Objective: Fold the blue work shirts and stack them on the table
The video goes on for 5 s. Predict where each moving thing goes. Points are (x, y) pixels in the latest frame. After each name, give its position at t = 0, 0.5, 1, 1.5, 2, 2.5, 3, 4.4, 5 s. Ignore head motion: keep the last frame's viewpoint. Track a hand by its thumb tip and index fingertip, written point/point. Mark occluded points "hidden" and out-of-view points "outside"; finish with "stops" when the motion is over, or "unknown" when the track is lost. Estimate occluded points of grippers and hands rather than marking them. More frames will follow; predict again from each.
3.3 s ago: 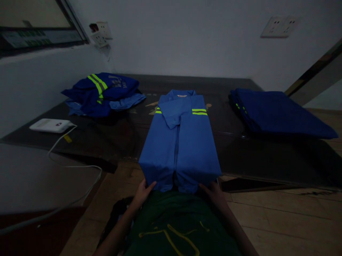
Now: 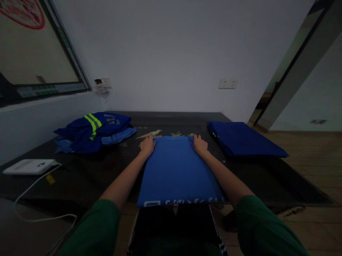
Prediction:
light blue work shirt with white lettering: (177, 166) (177, 172) (177, 168) (177, 166) (176, 164) (176, 158) (176, 159) (175, 165) (215, 138)
left hand: (154, 142)/(152, 135) (172, 148)/(172, 141) (166, 144)/(164, 138) (170, 169)/(172, 159) (182, 206)/(184, 182) (179, 174)/(179, 165) (180, 180)/(179, 166) (159, 144)/(158, 141) (197, 120)/(192, 110)
right hand: (196, 139)/(194, 136) (180, 146)/(180, 141) (188, 143)/(189, 138) (189, 166)/(186, 157) (182, 200)/(178, 179) (182, 170)/(179, 159) (182, 177)/(179, 165) (202, 161)/(203, 146) (242, 127)/(237, 115)

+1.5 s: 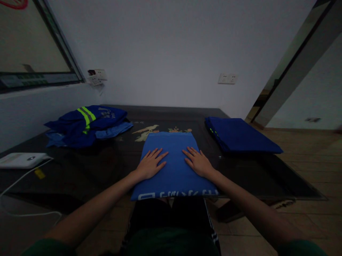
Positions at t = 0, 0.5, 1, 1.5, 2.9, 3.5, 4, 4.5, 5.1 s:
light blue work shirt with white lettering: (173, 161) (172, 159) (172, 153) (172, 154) (172, 159) (213, 131) (240, 137) (240, 133) (238, 131)
left hand: (166, 163)/(168, 154) (176, 200)/(179, 176) (174, 168)/(175, 160) (176, 174)/(175, 160) (155, 139)/(154, 136) (194, 114)/(190, 105) (220, 123)/(208, 118) (198, 126)/(199, 120) (94, 129)/(85, 122)
right hand: (185, 160)/(182, 152) (177, 194)/(174, 173) (177, 164)/(175, 154) (177, 172)/(175, 160) (198, 155)/(199, 141) (239, 122)/(235, 110) (267, 132)/(261, 129) (259, 127)/(256, 125) (193, 166)/(187, 161)

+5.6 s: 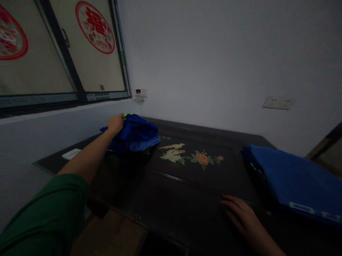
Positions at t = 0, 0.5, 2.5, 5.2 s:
dark blue work shirt with reflective stripes: (130, 132) (162, 140) (177, 204) (222, 120)
left hand: (124, 118)/(124, 117) (185, 105)/(185, 105) (166, 171)/(161, 172) outside
right hand: (227, 211)/(219, 203) (201, 168)/(221, 137) (269, 163)/(261, 160) unknown

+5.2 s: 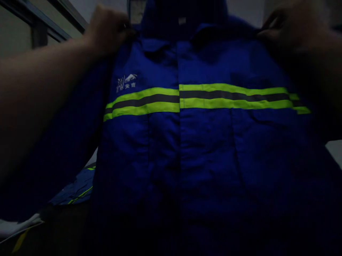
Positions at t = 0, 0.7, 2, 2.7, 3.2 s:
dark blue work shirt with reflective stripes: (187, 142) (178, 239) (167, 238) (164, 226) (162, 222)
left hand: (137, 49)/(132, 45) (165, 174)/(164, 168) (115, 191)/(112, 194) (106, 167)/(104, 169) (139, 167)/(140, 166)
right hand: (254, 34)/(258, 45) (192, 170)/(187, 167) (161, 179)/(161, 176) (160, 174)/(160, 171) (163, 169)/(162, 165)

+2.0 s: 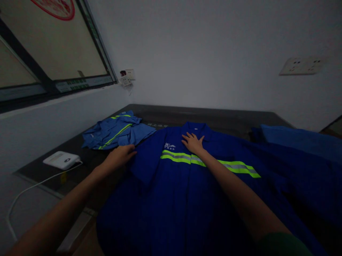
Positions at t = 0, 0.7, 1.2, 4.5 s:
dark blue work shirt with reflective stripes: (187, 192) (184, 177) (182, 176) (189, 190)
left hand: (135, 151)/(133, 152) (125, 123)/(124, 123) (157, 125)/(159, 123) outside/(111, 250)
right hand: (182, 140)/(182, 135) (181, 133)/(181, 129) (184, 129)/(183, 124) (128, 157)/(126, 143)

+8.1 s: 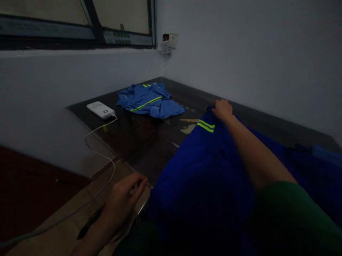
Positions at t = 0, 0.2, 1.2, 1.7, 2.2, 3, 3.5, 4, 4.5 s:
dark blue work shirt with reflective stripes: (219, 178) (215, 169) (213, 168) (222, 181) (230, 189) (217, 187) (209, 191) (207, 191) (213, 186)
left hand: (147, 180)/(148, 183) (175, 161)/(174, 155) (190, 177)/(200, 164) (190, 177)/(201, 165) (192, 178)/(201, 166) (141, 203)/(143, 198) (139, 227)/(143, 224) (136, 217)/(143, 216) (134, 202)/(131, 194)
right hand: (212, 110)/(213, 106) (209, 109)/(209, 108) (204, 110)/(202, 107) (240, 136)/(245, 140) (246, 133)/(244, 126) (191, 132)/(184, 131) (189, 132)/(188, 131) (181, 133)/(182, 127) (188, 131)/(189, 121)

